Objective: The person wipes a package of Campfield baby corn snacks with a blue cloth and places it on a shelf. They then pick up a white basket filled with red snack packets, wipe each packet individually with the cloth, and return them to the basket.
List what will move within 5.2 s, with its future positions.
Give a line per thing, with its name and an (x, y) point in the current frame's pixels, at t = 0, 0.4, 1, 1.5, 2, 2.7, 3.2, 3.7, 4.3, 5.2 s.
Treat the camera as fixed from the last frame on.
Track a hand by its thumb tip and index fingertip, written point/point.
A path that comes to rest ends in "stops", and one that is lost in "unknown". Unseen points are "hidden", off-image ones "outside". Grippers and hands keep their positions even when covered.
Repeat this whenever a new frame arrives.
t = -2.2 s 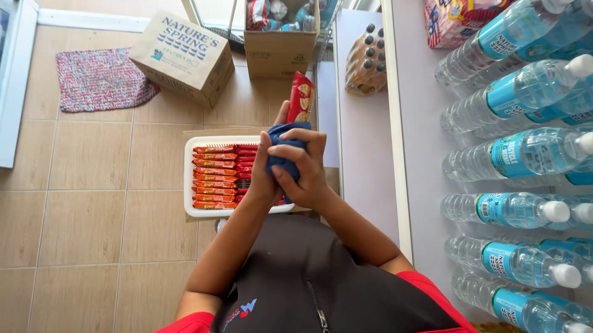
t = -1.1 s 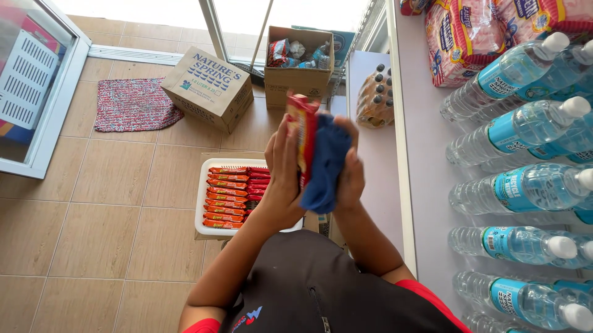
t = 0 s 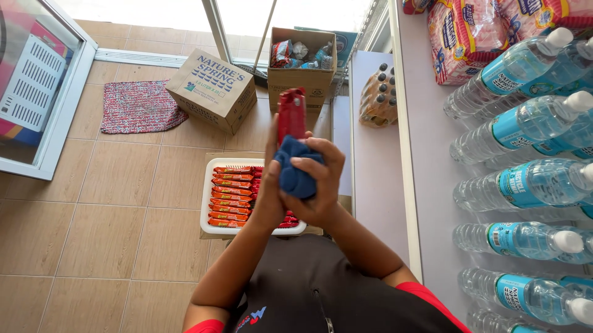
blue cloth: (296, 168) (285, 174) (350, 119) (293, 177) (321, 136) (312, 198) (321, 207) (309, 211) (299, 223) (315, 199)
red Fita cracker packet: (292, 128) (288, 129) (306, 168) (282, 205) (304, 225) (283, 199) (283, 206) (278, 203) stops
left hand: (274, 158)/(275, 116) (257, 153)/(265, 108) (295, 181)/(292, 141) (266, 157)/(269, 106) (315, 185)/(320, 159) (274, 208)/(291, 184) (280, 206)/(279, 207) (283, 210)/(284, 208) (271, 208)/(272, 207) (277, 213)/(275, 211)
right hand: (276, 193)/(292, 158) (278, 205)/(278, 181) (361, 120)/(382, 88) (280, 203)/(310, 164) (309, 147)/(341, 120) (308, 202)/(317, 180) (316, 211)/(321, 190) (305, 218)/(306, 196) (303, 229)/(301, 208) (318, 204)/(316, 180)

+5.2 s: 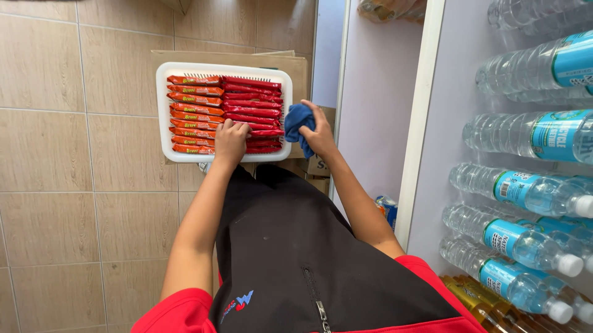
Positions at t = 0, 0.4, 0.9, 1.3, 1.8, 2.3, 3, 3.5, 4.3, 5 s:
blue cloth: (298, 124) (320, 104) (324, 129) outside (339, 163) (431, 48) (371, 126) (330, 176) (335, 112) (307, 153)
red Fita cracker packet: (258, 132) (300, 68) (332, 65) (354, 139) (334, 141) (372, 137) (301, 93) (339, 106) (254, 118) (265, 124)
left hand: (251, 133)/(248, 131) (292, 107)/(288, 78) (295, 165)/(296, 51) (319, 177)/(322, 63) (292, 216)/(289, 8) (370, 188)/(368, 79) (291, 119)/(293, 50) (297, 170)/(325, 27) (247, 127)/(248, 75) (257, 122)/(261, 120)
right hand: (301, 131)/(300, 99) (304, 117)/(328, 74) (303, 132)/(346, 97) (433, 22)/outside (316, 195)/(359, 133) (409, 74)/(475, 19) (366, 151)/(411, 76) (307, 191)/(353, 155) (349, 101)/(346, 68) (309, 138)/(300, 126)

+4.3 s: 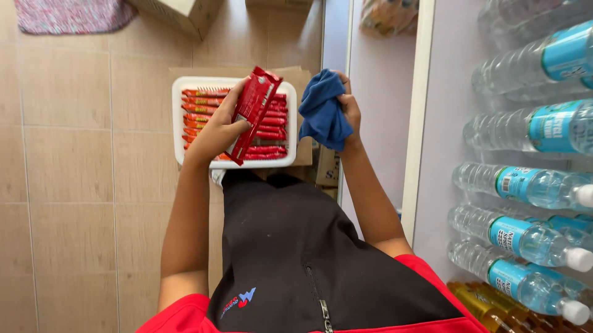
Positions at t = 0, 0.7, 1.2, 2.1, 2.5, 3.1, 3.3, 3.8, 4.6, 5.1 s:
blue cloth: (323, 109) (305, 154) (291, 173) (285, 160) (303, 135) (280, 128) (284, 115) (374, 14) (280, 155) (351, 34)
red Fita cracker packet: (252, 115) (269, 132) (268, 134) (255, 128) stops
red Fita cracker packet: hidden hidden (267, 144) (262, 143) (263, 134) (269, 70) (274, 53) (321, 110) (225, 59) (310, 108)
left hand: (247, 124)/(248, 79) (262, 131)/(266, 129) (258, 135)/(261, 128) (254, 143)/(252, 138) (258, 137)/(254, 133) (251, 85)/(266, 54) (245, 88)/(273, 40) (324, 123)/(324, 69) (199, 69)/outside (330, 118)/(325, 42)
right hand: (335, 98)/(331, 70) (307, 139)/(299, 130) (282, 153)/(282, 147) (283, 143)/(280, 138) (316, 126)/(308, 109) (264, 168)/(273, 117) (267, 145)/(274, 93) (374, 13)/outside (284, 188)/(273, 134) (341, 35)/outside

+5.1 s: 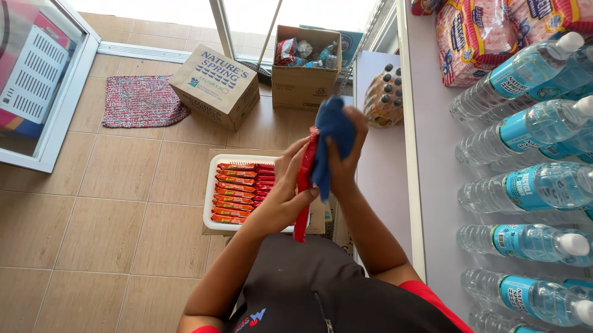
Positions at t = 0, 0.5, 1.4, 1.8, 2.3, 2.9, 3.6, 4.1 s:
blue cloth: (333, 137) (310, 185) (334, 162) (319, 180) (299, 195) (326, 169) (307, 241) (303, 247)
red Fita cracker packet: (305, 183) (268, 137) (287, 167) (295, 170) (298, 152) (291, 184) (284, 223) (283, 224)
left hand: (320, 191)/(315, 141) (257, 138)/(244, 120) (276, 164)/(267, 130) (304, 173)/(288, 130) (270, 166)/(289, 127) (292, 200)/(295, 174) (281, 223)/(284, 218) (273, 214)/(274, 213)
right hand: (326, 137)/(345, 114) (306, 197)/(317, 156) (339, 149)/(342, 129) (322, 184)/(327, 149) (293, 213)/(302, 175) (325, 163)/(336, 145) (300, 237)/(294, 224) (296, 241)/(292, 228)

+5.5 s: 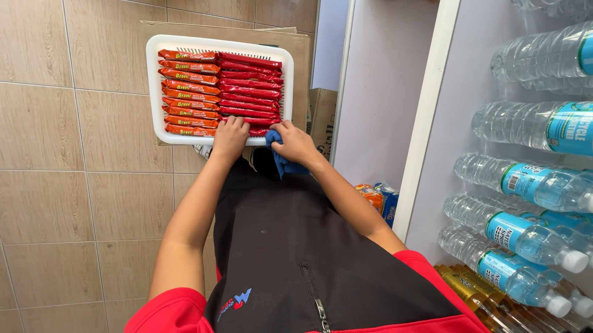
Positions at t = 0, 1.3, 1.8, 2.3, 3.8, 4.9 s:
blue cloth: (282, 154) (278, 172) (424, 61) (386, 225) (316, 247) (388, 268)
red Fita cracker packet: (256, 134) (281, 74) (337, 161) (350, 189) (256, 210) (383, 260)
left hand: (247, 131)/(244, 127) (243, 141)/(248, 60) (314, 195)/(325, 123) (327, 276)/(310, 134) (219, 302)/(138, 108) (368, 332)/(369, 182)
right hand: (275, 144)/(271, 127) (255, 178)/(278, 151) (442, 41)/(435, 41) (367, 247)/(410, 177) (292, 284)/(324, 238) (360, 283)/(425, 221)

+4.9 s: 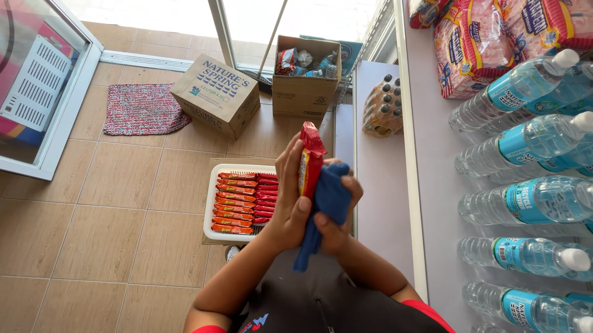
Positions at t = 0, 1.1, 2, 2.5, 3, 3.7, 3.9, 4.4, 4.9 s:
blue cloth: (328, 202) (352, 151) (304, 236) (309, 250) (315, 254) (303, 253) (301, 256) (304, 206) (321, 200)
red Fita cracker packet: (309, 166) (305, 182) (279, 211) (281, 221) (281, 222) (278, 218) (274, 220) (278, 206) (278, 206)
left hand: (308, 203)/(302, 140) (308, 176)/(318, 159) (268, 223)/(272, 217) (274, 233)/(275, 229) (271, 230)/(273, 224) (271, 232)/(270, 226) (268, 233)/(267, 229) (248, 188)/(250, 178) (255, 180)/(257, 182)
right hand: (315, 212)/(338, 172) (345, 147)/(371, 128) (292, 228)/(296, 217) (299, 237)/(301, 227) (296, 244)/(298, 232) (292, 243)/(291, 227) (289, 244)/(289, 229) (296, 198)/(297, 182) (312, 193)/(312, 179)

